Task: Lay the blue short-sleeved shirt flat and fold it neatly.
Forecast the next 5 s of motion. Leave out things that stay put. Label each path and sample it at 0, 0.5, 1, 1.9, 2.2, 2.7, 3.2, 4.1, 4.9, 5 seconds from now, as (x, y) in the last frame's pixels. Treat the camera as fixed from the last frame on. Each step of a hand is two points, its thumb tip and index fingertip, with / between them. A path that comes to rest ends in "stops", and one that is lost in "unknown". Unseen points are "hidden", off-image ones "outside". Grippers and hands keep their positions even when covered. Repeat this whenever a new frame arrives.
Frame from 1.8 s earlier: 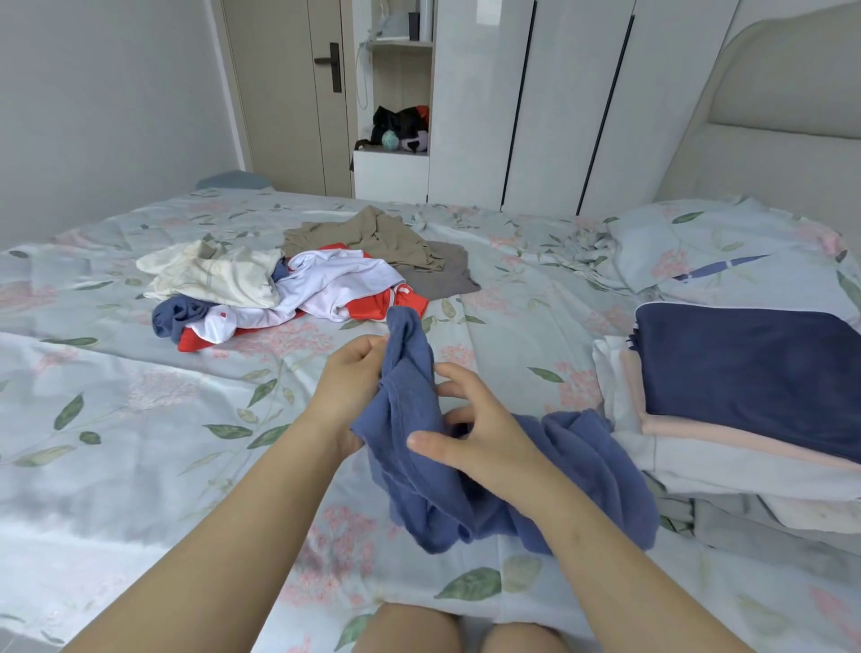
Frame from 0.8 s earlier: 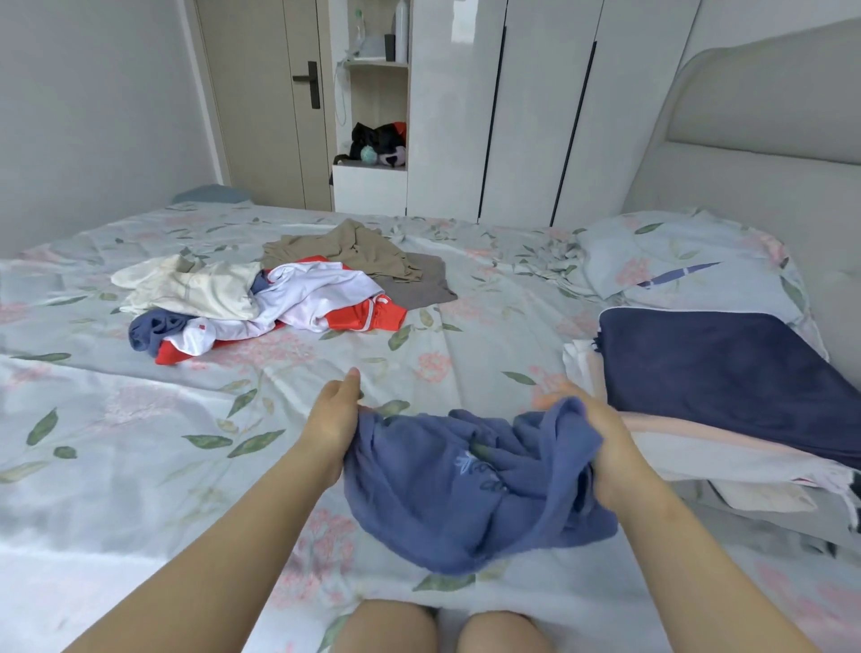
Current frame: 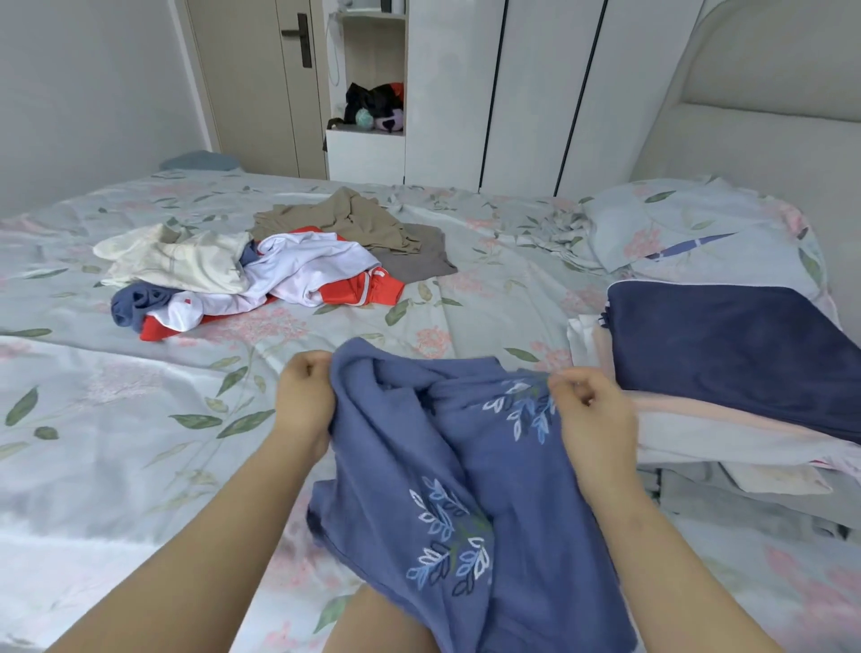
blue embroidered short-sleeved shirt: (464, 491) (462, 519) (472, 521) (468, 540) (470, 544) (464, 526) (447, 514) (446, 486) (431, 407) (422, 384)
left hand: (328, 365)/(336, 369) (425, 421)/(411, 375) (319, 403)/(326, 429) (433, 410)/(425, 384) (449, 449)/(437, 429) (356, 392)/(342, 367) (360, 411)/(340, 386) (311, 365)/(299, 370) outside outside
right hand: (555, 378)/(549, 380) (494, 439)/(508, 398) (618, 437)/(612, 452) (507, 465)/(513, 463) (520, 485)/(519, 473) (516, 453)/(542, 474) (500, 394)/(499, 371) (525, 371)/(536, 365) (682, 132)/(728, 133) (734, 62)/(804, 46)

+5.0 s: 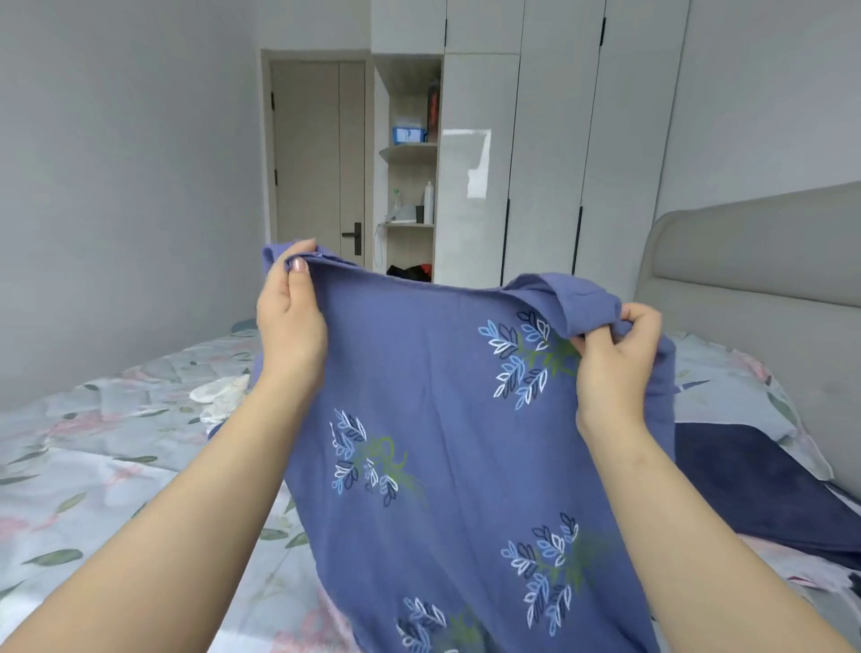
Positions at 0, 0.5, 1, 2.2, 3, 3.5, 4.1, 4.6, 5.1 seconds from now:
blue embroidered short-sleeved shirt: (457, 464) (432, 462) (447, 516) (413, 523) (403, 526) (429, 532) (433, 536) (426, 526) (404, 534)
left hand: (295, 262)/(318, 243) (362, 295)/(345, 245) (398, 437)/(373, 390) (354, 475)/(348, 478) (303, 468)/(303, 447) (438, 485)/(424, 472) (438, 485)/(425, 470) (414, 477)/(419, 474) (299, 490)/(268, 494)
right hand: (589, 316)/(607, 316) (568, 336)/(583, 315) (519, 434)/(530, 403) (429, 474)/(432, 457) (429, 476)/(432, 460) (543, 489)/(576, 491) (581, 475)/(593, 474) (461, 477)/(464, 464) (436, 494)/(446, 477)

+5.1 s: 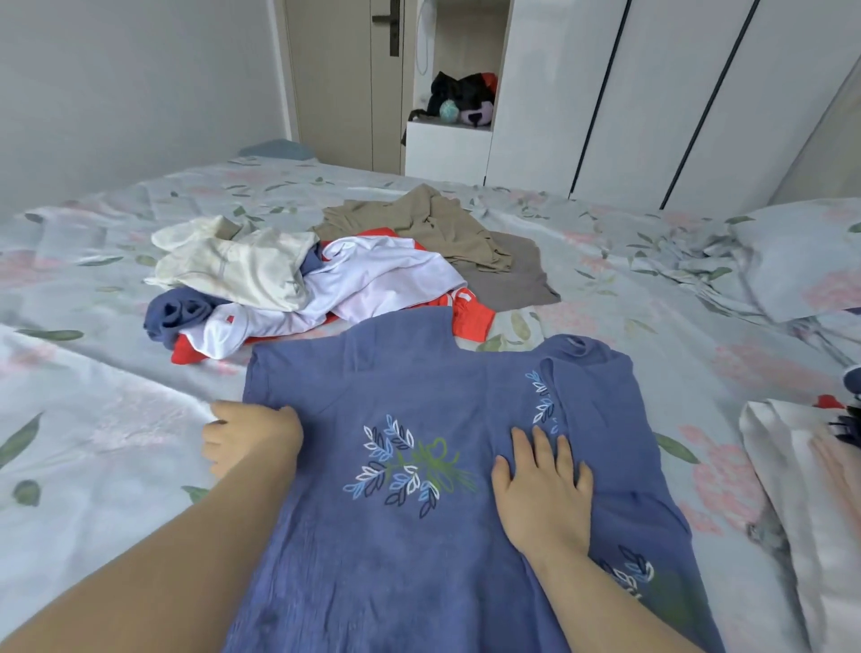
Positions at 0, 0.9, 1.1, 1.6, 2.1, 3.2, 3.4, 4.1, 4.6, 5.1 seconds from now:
blue embroidered short-sleeved shirt: (444, 505) (471, 507) (478, 505) (478, 440) (485, 433) (423, 590) (402, 630) outside outside outside
left hand: (281, 416)/(231, 417) (422, 404)/(408, 382) (424, 400)/(414, 390) (614, 415)/(595, 431) (598, 404)/(593, 406) (404, 480)/(409, 496) (365, 484)/(367, 494) (189, 602)/outside (214, 585)/(256, 569) outside
right hand: (501, 451)/(517, 417) (517, 442)/(518, 426) (637, 444)/(641, 435) (658, 492)/(674, 509) (650, 502)/(659, 510) (464, 640)/(489, 634) (420, 646)/outside outside outside outside

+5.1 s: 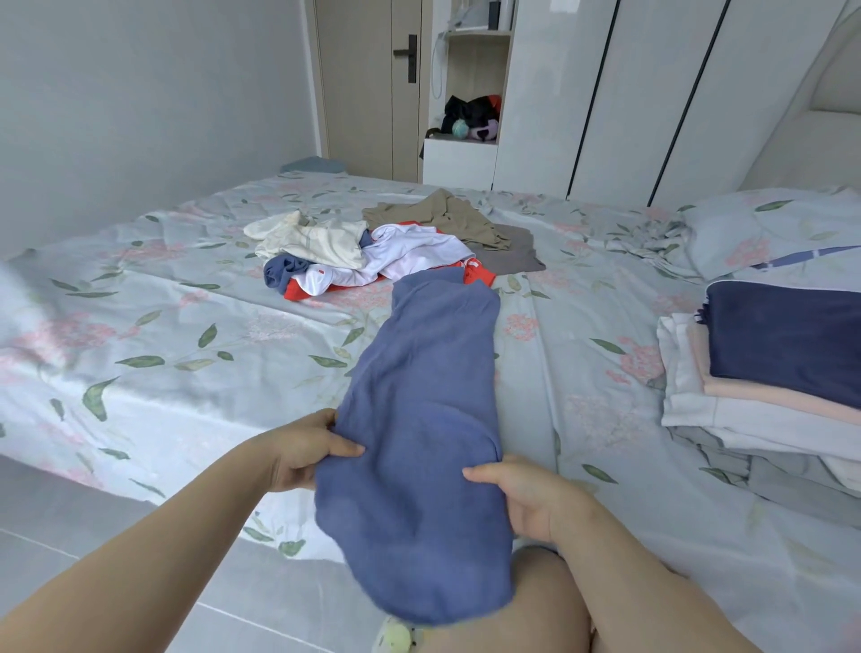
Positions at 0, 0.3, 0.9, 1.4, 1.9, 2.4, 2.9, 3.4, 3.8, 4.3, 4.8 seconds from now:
blue embroidered short-sleeved shirt: (420, 438) (421, 433) (437, 325) (445, 334) (450, 401) (448, 409) (447, 406) (451, 418) (446, 414) (448, 405) (441, 391)
left hand: (372, 454)/(371, 432) (372, 440)/(379, 395) (422, 372)/(412, 337) (410, 371)/(409, 386) (407, 434)/(413, 417) (388, 432)/(413, 408) (403, 377)/(409, 375) (414, 311)/(416, 310) (428, 358)/(433, 345) (410, 342)/(420, 335) (401, 344)/(382, 338)
right hand: (456, 476)/(444, 468) (462, 462)/(456, 462) (437, 385)/(449, 336) (489, 385)/(478, 388) (518, 407)/(510, 391) (533, 437)/(507, 413) (530, 360)/(520, 363) (511, 375)/(500, 373) (523, 399)/(496, 366) (513, 370)/(497, 357) (489, 364)/(493, 368)

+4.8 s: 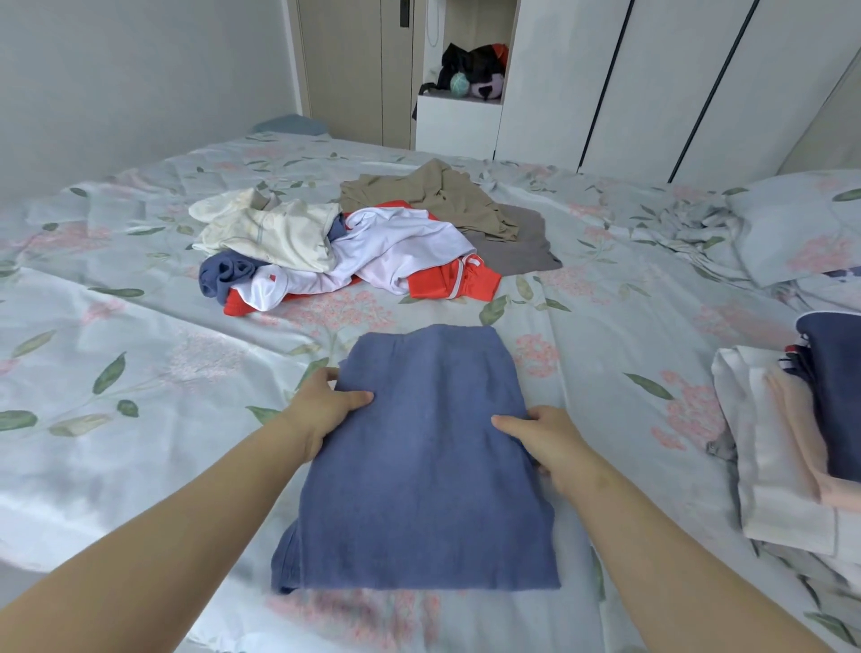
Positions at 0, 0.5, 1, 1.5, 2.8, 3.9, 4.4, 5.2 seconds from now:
blue embroidered short-sleeved shirt: (428, 458) (429, 472) (564, 353) outside outside outside outside hidden
left hand: (375, 392)/(351, 376) (392, 411)/(381, 428) (452, 305)/(442, 290) (432, 469)/(407, 477) (737, 310)/(707, 338) outside outside/(847, 313) (413, 346)/(401, 317)
right hand: (495, 420)/(500, 427) (484, 436)/(483, 426) (628, 325)/(621, 318) (609, 520)/(602, 526) outside outside outside (477, 366)/(487, 342)

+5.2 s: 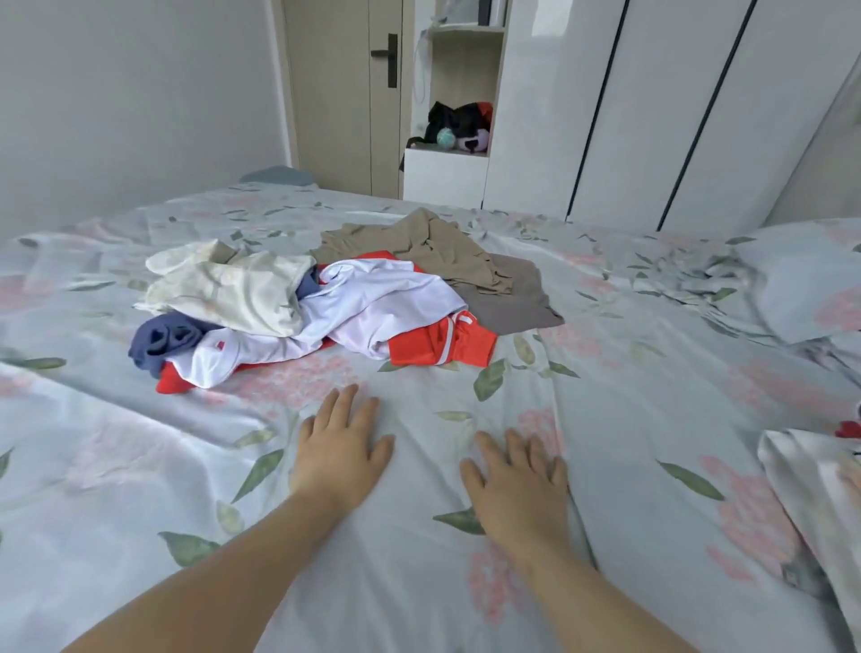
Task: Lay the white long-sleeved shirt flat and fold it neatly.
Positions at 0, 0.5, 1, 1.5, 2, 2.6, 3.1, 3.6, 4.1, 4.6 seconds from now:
white long-sleeved shirt: (226, 287) (229, 291) (257, 304) outside (467, 592) (438, 648) outside outside outside outside
left hand: (389, 436)/(377, 391) (327, 340)/(295, 325) (364, 406)/(356, 359) outside (473, 609)/(473, 619) outside/(487, 650) outside outside/(417, 571) outside/(376, 636) outside
right hand: (471, 456)/(482, 421) (428, 432)/(434, 394) (446, 501)/(446, 469) outside outside outside outside/(630, 618) outside outside outside

